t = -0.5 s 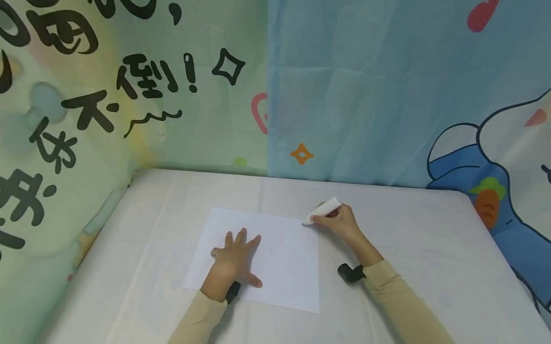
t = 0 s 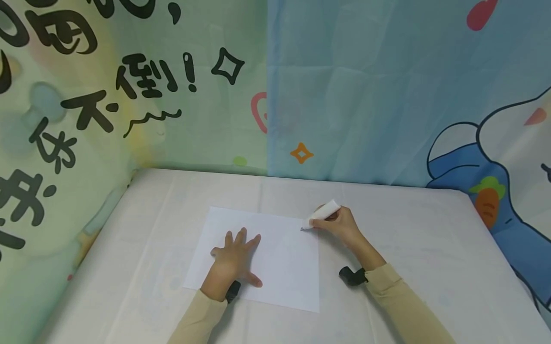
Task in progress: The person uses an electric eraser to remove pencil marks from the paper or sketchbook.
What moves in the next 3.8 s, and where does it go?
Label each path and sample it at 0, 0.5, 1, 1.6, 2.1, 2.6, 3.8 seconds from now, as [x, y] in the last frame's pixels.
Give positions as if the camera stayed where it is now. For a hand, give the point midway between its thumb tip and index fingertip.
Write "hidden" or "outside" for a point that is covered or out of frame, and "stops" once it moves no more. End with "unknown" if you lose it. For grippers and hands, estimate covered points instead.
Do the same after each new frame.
white electric eraser: [322, 213] [322, 218] [319, 224] [322, 216] [323, 211] [324, 210] [349, 265]
right hand: [330, 214] [328, 219] [326, 225] [330, 217] [331, 211] [333, 211] [372, 243]

